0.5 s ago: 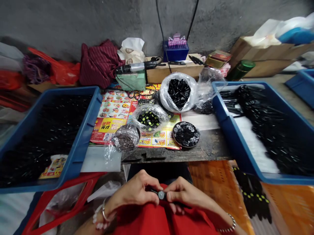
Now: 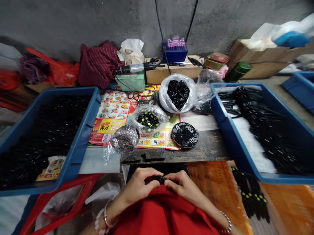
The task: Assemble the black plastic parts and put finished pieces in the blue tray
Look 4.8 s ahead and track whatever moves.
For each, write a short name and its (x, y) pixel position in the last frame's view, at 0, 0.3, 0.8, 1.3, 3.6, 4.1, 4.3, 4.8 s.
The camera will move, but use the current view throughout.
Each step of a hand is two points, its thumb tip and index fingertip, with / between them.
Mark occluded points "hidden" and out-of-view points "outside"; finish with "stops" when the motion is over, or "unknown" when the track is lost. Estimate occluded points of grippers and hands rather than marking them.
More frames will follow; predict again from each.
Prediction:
black plastic clip piece: (160, 180) (157, 180) (158, 172) (144, 164) (157, 174) (161, 175) hidden hidden
left hand: (159, 182)/(164, 178) (159, 183)/(163, 181) (159, 174)/(158, 172) (144, 165)/(147, 162) (159, 179)/(158, 171) (162, 184)/(161, 173) (161, 184)/(161, 173) (157, 182)/(155, 174)
right hand: (163, 183)/(165, 193) (163, 184)/(163, 194) (161, 177)/(160, 184) (166, 144)/(157, 143) unknown

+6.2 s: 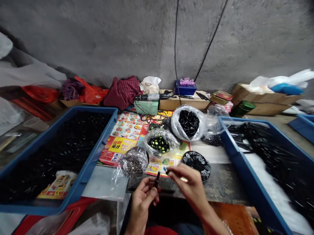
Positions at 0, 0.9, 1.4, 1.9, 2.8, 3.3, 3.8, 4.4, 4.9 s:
black plastic clip piece: (157, 181) (169, 189) (175, 196) (176, 196) (176, 198) (176, 200) (172, 201) (176, 198) (177, 197)
small black cap with green dot: (167, 172) (171, 191) (176, 195) (177, 195) hidden hidden hidden hidden hidden
left hand: (157, 186)/(155, 180) (168, 194)/(166, 188) (174, 202)/(174, 196) (174, 202)/(175, 197) (176, 203)/(175, 200) (175, 204)/(175, 200) (174, 204)/(172, 199) (176, 202)/(173, 197) (178, 204)/(176, 200)
right hand: (169, 172)/(165, 170) (173, 204)/(169, 194) (174, 200)/(173, 192) (177, 201)/(175, 193) (178, 196)/(179, 197) (179, 199)/(179, 208) (178, 193)/(176, 187) (180, 193)/(176, 187) (177, 199)/(181, 213)

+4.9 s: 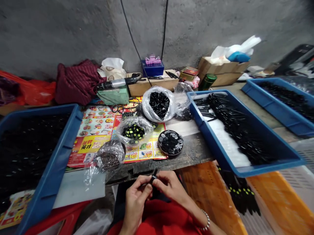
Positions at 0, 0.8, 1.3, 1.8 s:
black plastic clip piece: (153, 178) (155, 179) (177, 170) (171, 173)
right hand: (152, 180)/(158, 189) (157, 177)/(158, 188) (177, 172)/(177, 174) (171, 181)/(169, 178)

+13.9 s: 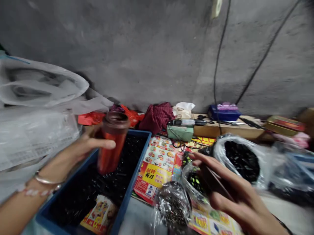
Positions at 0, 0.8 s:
red drinking tumbler: (112, 144) (171, 217)
left hand: (115, 141)/(118, 128) outside/(199, 185)

